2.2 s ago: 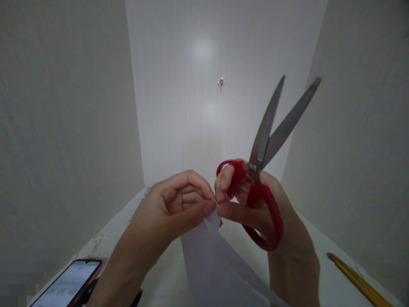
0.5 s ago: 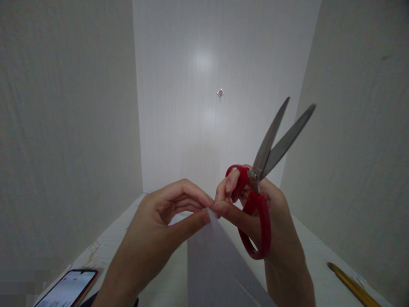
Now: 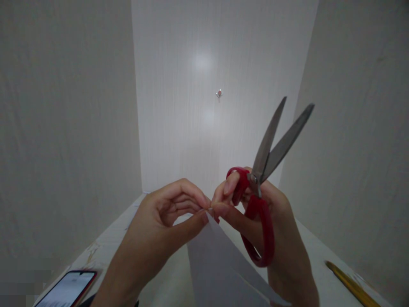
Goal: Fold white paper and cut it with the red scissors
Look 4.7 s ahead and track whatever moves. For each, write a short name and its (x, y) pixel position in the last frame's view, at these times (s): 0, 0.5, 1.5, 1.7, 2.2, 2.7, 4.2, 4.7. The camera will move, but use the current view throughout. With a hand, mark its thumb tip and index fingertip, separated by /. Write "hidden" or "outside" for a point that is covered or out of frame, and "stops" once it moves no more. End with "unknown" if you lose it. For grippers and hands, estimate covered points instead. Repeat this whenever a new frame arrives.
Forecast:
red-handled scissors: (254, 181) (265, 177) (220, 198) (220, 198) (220, 199) (221, 199) (233, 190) (239, 186)
folded white paper: (217, 264) (211, 254) (205, 252) (207, 252) (202, 255) (200, 255) (206, 247) (213, 240)
left hand: (214, 208)/(208, 211) (208, 203)/(209, 207) (201, 196)/(203, 199) (200, 197)/(204, 200) (203, 196)/(203, 200) (202, 196)/(204, 198) (209, 202)/(211, 202) (207, 199)/(208, 190)
right hand: (210, 204)/(225, 200) (224, 197)/(233, 196) (217, 208)/(226, 203) (217, 208)/(228, 204) (225, 207)/(230, 205) (222, 205)/(233, 207) (206, 209)/(220, 205) (215, 205)/(223, 204)

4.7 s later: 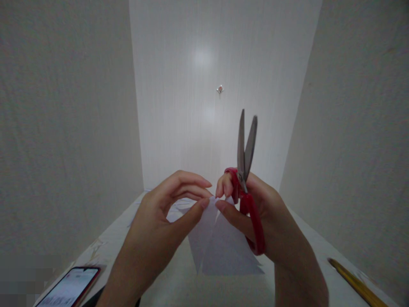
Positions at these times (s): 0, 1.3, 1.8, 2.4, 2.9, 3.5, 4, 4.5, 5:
red-handled scissors: (243, 183) (242, 184) (245, 182) (249, 179) (261, 182) (256, 186) (233, 198) (241, 195) (239, 197)
folded white paper: (217, 239) (214, 249) (214, 240) (212, 234) (211, 216) (214, 220) (215, 244) (217, 246) (219, 250)
left hand: (211, 197)/(212, 188) (211, 201)/(215, 195) (215, 206)/(217, 197) (211, 200)/(215, 190) (191, 191)/(193, 182) (204, 202)/(207, 193) (218, 212)/(229, 219) (215, 211)/(226, 214) (215, 209)/(227, 216)
right hand: (219, 203)/(227, 202) (214, 205)/(224, 200) (216, 202)/(226, 197) (217, 195)/(225, 191) (232, 195)/(239, 194) (230, 198)/(235, 200) (219, 209)/(222, 210) (221, 205)/(227, 206) (218, 208)/(217, 206)

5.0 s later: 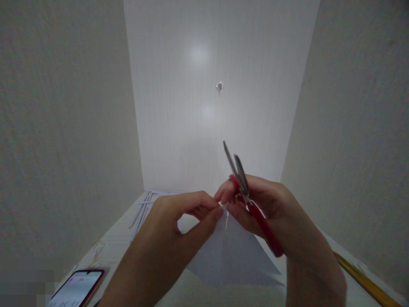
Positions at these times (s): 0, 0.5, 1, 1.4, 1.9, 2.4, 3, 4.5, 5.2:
red-handled scissors: (246, 197) (247, 192) (250, 188) (251, 183) (246, 190) (243, 196) (249, 196) (243, 190) (239, 189)
folded white paper: (228, 252) (230, 260) (229, 264) (229, 256) (225, 248) (223, 246) (227, 249) (224, 235) (223, 223)
left hand: (221, 210)/(234, 217) (226, 214)/(236, 227) (223, 217)/(233, 233) (223, 217)/(232, 228) (224, 215)/(228, 228) (224, 218)/(227, 230) (225, 219)/(232, 227) (216, 205)/(222, 210) (212, 200)/(218, 203)
right hand: (224, 209)/(224, 207) (223, 203)/(223, 212) (226, 205)/(232, 215) (225, 203)/(237, 212) (219, 219)/(234, 214) (220, 223)/(230, 214) (226, 216)/(232, 214) (223, 210)/(228, 205) (228, 203)/(231, 201)

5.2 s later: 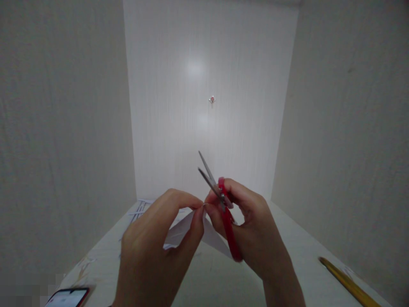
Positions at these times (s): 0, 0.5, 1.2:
red-handled scissors: (221, 199) (230, 196) (240, 194)
folded white paper: (204, 230) (199, 219) (201, 252)
left hand: (196, 209)/(201, 211) (204, 210)/(212, 210) (202, 215)/(207, 222)
right hand: (212, 211)/(212, 210) (217, 209)/(218, 207) (202, 231)/(216, 218)

